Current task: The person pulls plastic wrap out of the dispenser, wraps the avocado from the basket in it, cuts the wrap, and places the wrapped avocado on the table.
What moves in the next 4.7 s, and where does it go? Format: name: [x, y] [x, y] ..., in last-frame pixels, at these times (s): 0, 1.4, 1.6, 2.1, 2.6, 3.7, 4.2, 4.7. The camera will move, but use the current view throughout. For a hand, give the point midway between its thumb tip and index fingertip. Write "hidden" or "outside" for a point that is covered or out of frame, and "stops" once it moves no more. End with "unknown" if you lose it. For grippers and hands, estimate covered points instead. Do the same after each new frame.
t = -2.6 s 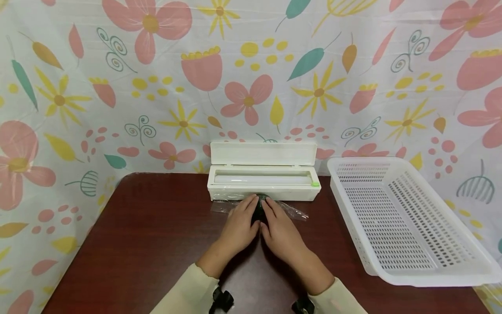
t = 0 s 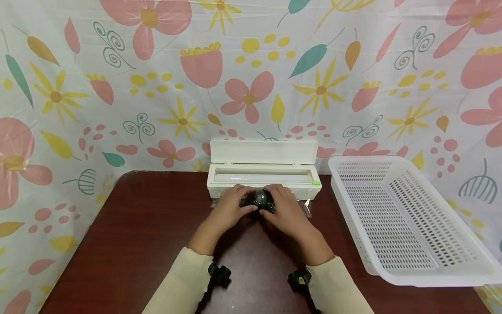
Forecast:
dark green avocado: [258, 200] [261, 195] [261, 193] [260, 190] [258, 185] [259, 181] [260, 178] [261, 176]
sheet of clear plastic wrap: [260, 200] [261, 195] [261, 193] [261, 190] [259, 185] [260, 181] [261, 178] [262, 176]
left hand: [264, 198] [268, 195] [269, 193] [269, 190] [266, 184] [261, 181] [261, 176] [261, 174]
right hand: [270, 199] [271, 188] [273, 187] [279, 187] [273, 186] [274, 180] [276, 176] [277, 174]

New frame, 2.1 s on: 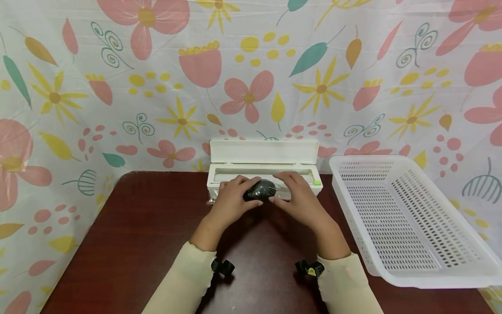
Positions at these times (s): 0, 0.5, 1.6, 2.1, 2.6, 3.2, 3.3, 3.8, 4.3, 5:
dark green avocado: [260, 190] [259, 185] [259, 181] [261, 178] stops
sheet of clear plastic wrap: [261, 190] [259, 185] [260, 181] [261, 178] stops
left hand: [269, 190] [266, 185] [262, 181] [261, 176] stops
right hand: [279, 187] [273, 186] [275, 180] [276, 177] stops

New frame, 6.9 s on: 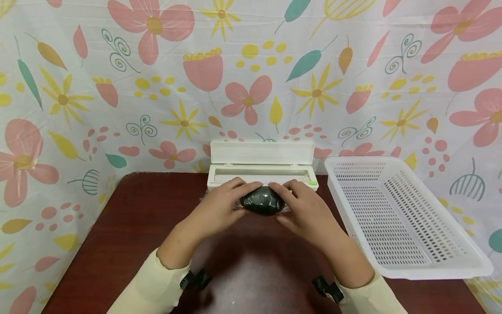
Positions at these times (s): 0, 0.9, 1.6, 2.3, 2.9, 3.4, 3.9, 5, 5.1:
dark green avocado: [262, 201] [259, 220] [264, 220] [263, 219] [258, 215] [262, 211] [261, 205] [262, 197] [262, 196]
sheet of clear plastic wrap: [263, 199] [259, 212] [262, 213] [263, 211] [259, 209] [261, 206] [261, 202] [262, 195] [262, 194]
left hand: [263, 198] [262, 220] [269, 222] [269, 219] [269, 215] [266, 210] [265, 205] [266, 198] [266, 197]
right hand: [282, 201] [273, 222] [271, 223] [276, 217] [269, 213] [269, 211] [269, 206] [271, 195] [272, 195]

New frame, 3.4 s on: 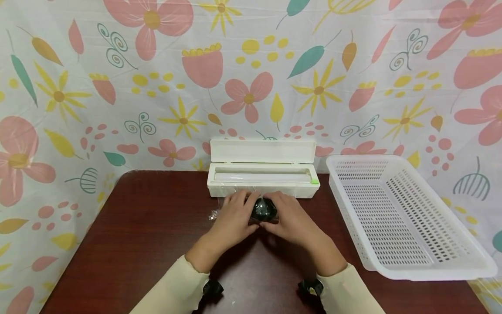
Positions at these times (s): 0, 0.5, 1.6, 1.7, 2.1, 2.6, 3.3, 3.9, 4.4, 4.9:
dark green avocado: [263, 210] [261, 205] [263, 196] [263, 195] [260, 192] [259, 192] [261, 189] [260, 185] [262, 177] [264, 170]
sheet of clear plastic wrap: [262, 205] [261, 201] [263, 194] [263, 193] [260, 191] [259, 190] [261, 188] [260, 184] [262, 176] [264, 170]
left hand: [267, 210] [265, 205] [266, 197] [267, 196] [264, 192] [262, 189] [262, 187] [261, 181] [263, 172] [263, 166]
right hand: [270, 211] [270, 205] [272, 195] [273, 194] [271, 191] [271, 193] [272, 189] [274, 183] [274, 174] [277, 169]

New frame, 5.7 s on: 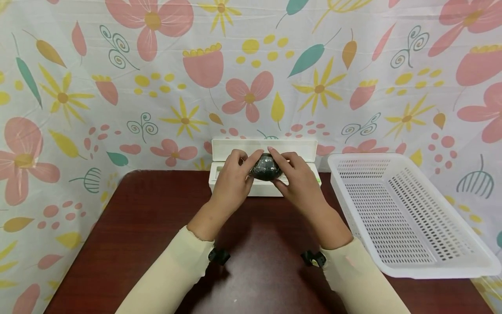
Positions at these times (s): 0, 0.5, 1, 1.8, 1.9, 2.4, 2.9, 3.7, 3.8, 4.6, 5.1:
dark green avocado: [266, 167] [267, 169] [266, 179] [264, 204] [263, 208] [262, 217] [261, 218] [263, 216] [263, 215] [261, 204] [261, 200]
sheet of clear plastic wrap: [266, 167] [267, 169] [266, 179] [264, 201] [263, 204] [262, 210] [261, 210] [263, 209] [263, 208] [261, 201] [261, 197]
left hand: [265, 162] [265, 162] [265, 174] [266, 200] [265, 203] [266, 215] [266, 218] [267, 214] [268, 214] [267, 204] [266, 199]
right hand: [279, 165] [280, 166] [280, 178] [278, 202] [277, 205] [274, 215] [274, 218] [270, 215] [270, 213] [273, 203] [275, 199]

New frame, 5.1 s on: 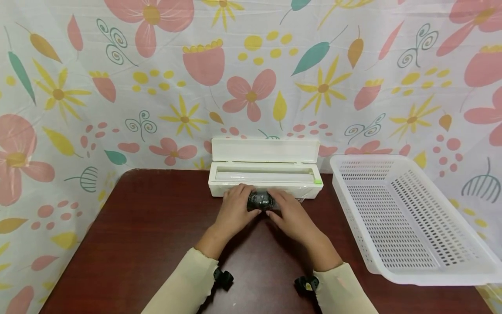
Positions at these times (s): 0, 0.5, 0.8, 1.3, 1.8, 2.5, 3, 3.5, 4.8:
sheet of clear plastic wrap: [261, 198] [261, 199] [261, 200] [261, 199] [260, 200] [261, 201] [265, 202] [266, 204] [281, 215]
left hand: [266, 200] [265, 201] [266, 202] [266, 202] [265, 202] [265, 202] [265, 200] [266, 201] [311, 185]
right hand: [275, 200] [274, 201] [274, 202] [275, 203] [274, 204] [275, 205] [296, 186] [319, 181] [325, 178]

